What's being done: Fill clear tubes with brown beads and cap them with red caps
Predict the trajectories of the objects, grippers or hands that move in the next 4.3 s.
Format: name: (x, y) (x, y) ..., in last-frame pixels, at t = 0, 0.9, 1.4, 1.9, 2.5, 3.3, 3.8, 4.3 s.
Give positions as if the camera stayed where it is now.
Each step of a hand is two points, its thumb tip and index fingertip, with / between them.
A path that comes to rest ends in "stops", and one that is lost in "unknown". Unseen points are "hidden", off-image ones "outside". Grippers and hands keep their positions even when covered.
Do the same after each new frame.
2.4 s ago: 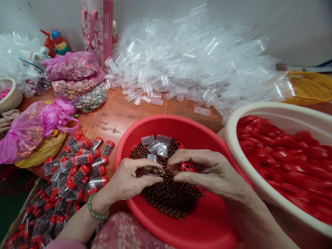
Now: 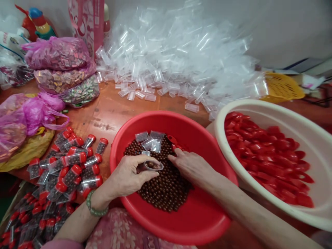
clear plastic tube of brown beads: (153, 165) (151, 173) (141, 158) (144, 161) (143, 163) (138, 171) (137, 171) (137, 165)
red plastic cap: hidden (184, 154) (170, 181) (167, 168) (160, 166) (147, 167) (144, 164) (139, 158)
left hand: (159, 174)/(163, 168) (158, 180)/(162, 176) (155, 165)/(150, 160) (159, 169)/(156, 162) (161, 172)/(159, 164) (168, 184)/(166, 178) (168, 186)/(162, 183) (161, 173)/(154, 175)
right hand: (178, 160)/(171, 162) (180, 156)/(179, 152) (165, 187)/(164, 181) (168, 173)/(165, 163) (163, 175)/(159, 166) (150, 172)/(146, 164) (146, 171)/(142, 167) (138, 173)/(134, 151)

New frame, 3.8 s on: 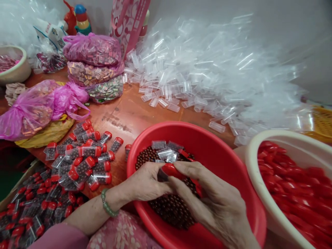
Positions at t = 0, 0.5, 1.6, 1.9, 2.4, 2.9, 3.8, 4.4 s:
clear plastic tube of brown beads: (162, 176) (162, 169) (164, 174) (160, 169) (164, 180) (147, 163) hidden hidden
red plastic cap: (172, 170) (165, 163) (168, 168) (165, 163) (164, 165) (151, 154) hidden hidden
clear plastic tube of brown beads: (164, 163) (164, 163) (164, 163) (164, 163) (164, 163) (164, 163) (154, 167) (160, 195)
left hand: (204, 198)/(189, 194) (196, 183)/(179, 184) (174, 186)/(176, 186) (188, 177)/(173, 184) unknown
right hand: (172, 178)/(170, 172) (158, 178)/(162, 155) (172, 175)/(168, 170) (150, 190)/(163, 153) (156, 181)/(161, 159) (170, 173)/(172, 146) (154, 175)/(152, 169) (158, 199)/(153, 198)

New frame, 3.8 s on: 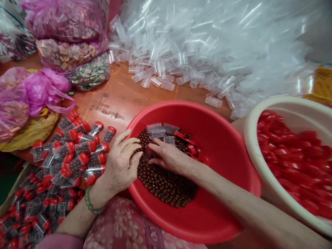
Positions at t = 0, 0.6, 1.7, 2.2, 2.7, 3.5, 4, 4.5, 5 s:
clear plastic tube of brown beads: (150, 153) (157, 181) (170, 165) (175, 171) (164, 159) (156, 153) (156, 153) (161, 158) (161, 159)
red plastic cap: hidden hidden hidden (218, 145) (202, 161) (191, 171) (183, 157) (198, 152) (180, 151)
left hand: (140, 152)/(145, 150) (152, 170)/(156, 164) (174, 174)/(176, 166) (174, 176)/(178, 170) (172, 168)/(174, 162) (170, 159)/(163, 154) (173, 161)/(161, 156) (180, 167)/(168, 160) (186, 170)/(171, 162)
right hand: (150, 160)/(148, 155) (155, 186)/(151, 185) (195, 153)/(187, 150) (203, 146)/(193, 138) (193, 161)/(181, 149) (182, 176)/(177, 168) (180, 160)/(180, 156) (190, 154)/(187, 148) (180, 155)/(175, 150)

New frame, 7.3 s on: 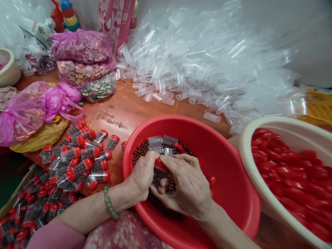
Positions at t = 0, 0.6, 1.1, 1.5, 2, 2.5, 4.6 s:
clear plastic tube of brown beads: (161, 177) (114, 154) (90, 141) (90, 141) (90, 141) hidden (80, 150)
red plastic cap: (161, 165) (120, 148) (98, 139) (98, 139) (98, 139) hidden (82, 144)
clear plastic tube: (168, 151) (168, 151) (169, 155) (161, 164) (157, 171) (151, 180) (151, 180)
red basin of brown beads: (190, 183) (190, 183) (190, 180) (189, 181) (184, 171) (174, 162) (174, 162)
left hand: (156, 152)/(164, 168) (89, 137)/(85, 132) (150, 160)/(152, 154) (149, 160)/(151, 158) (151, 163)/(152, 162) (97, 145)/(98, 138) (91, 145)/(93, 141)
right hand: (152, 177)/(157, 157) (179, 152)/(174, 148) (166, 163)/(165, 153) (161, 169)/(162, 160) (149, 181)/(151, 178) (151, 172)/(152, 173) (146, 137)/(148, 139)

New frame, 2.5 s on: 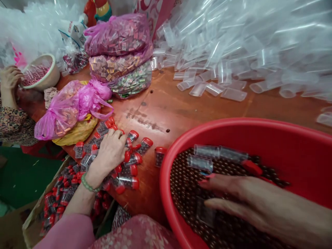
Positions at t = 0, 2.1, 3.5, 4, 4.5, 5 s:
clear plastic tube of brown beads: hidden (109, 151) hidden (104, 163) hidden hidden
red plastic cap: hidden (110, 145) (121, 160) (104, 157) (104, 161) (108, 156)
left hand: (126, 147)/(127, 139) (120, 148)/(123, 143) (127, 159)/(129, 151) (115, 158)/(117, 151) (115, 161)/(117, 154) (116, 157)/(120, 155)
right hand: (202, 195)/(200, 194) (191, 143)/(193, 146) (166, 147)/(162, 151) (153, 139)/(153, 139) (135, 145)/(131, 146) (129, 146)/(131, 147)

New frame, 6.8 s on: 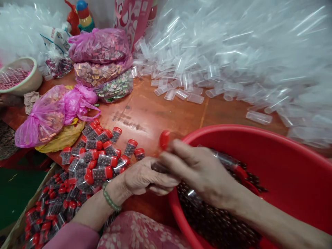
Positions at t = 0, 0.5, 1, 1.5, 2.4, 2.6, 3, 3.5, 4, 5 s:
clear plastic tube of brown beads: (160, 167) (172, 176) (172, 172) (172, 169) (217, 190) (243, 212) (293, 238) (307, 234) (288, 224) (289, 221)
red plastic cap: (167, 140) (220, 134) (192, 140) (193, 144) outside outside outside outside outside (296, 191)
left hand: (189, 189)/(167, 184) (199, 198)/(185, 190) (202, 198)/(187, 184) (196, 190)/(186, 180) (262, 224)/(263, 203) outside/(300, 230) outside unknown
right hand: (164, 149)/(181, 162) (215, 113)/(217, 147) (193, 123)/(184, 148) (196, 126)/(183, 148) outside outside outside outside/(330, 208) outside (310, 199)/(287, 191)

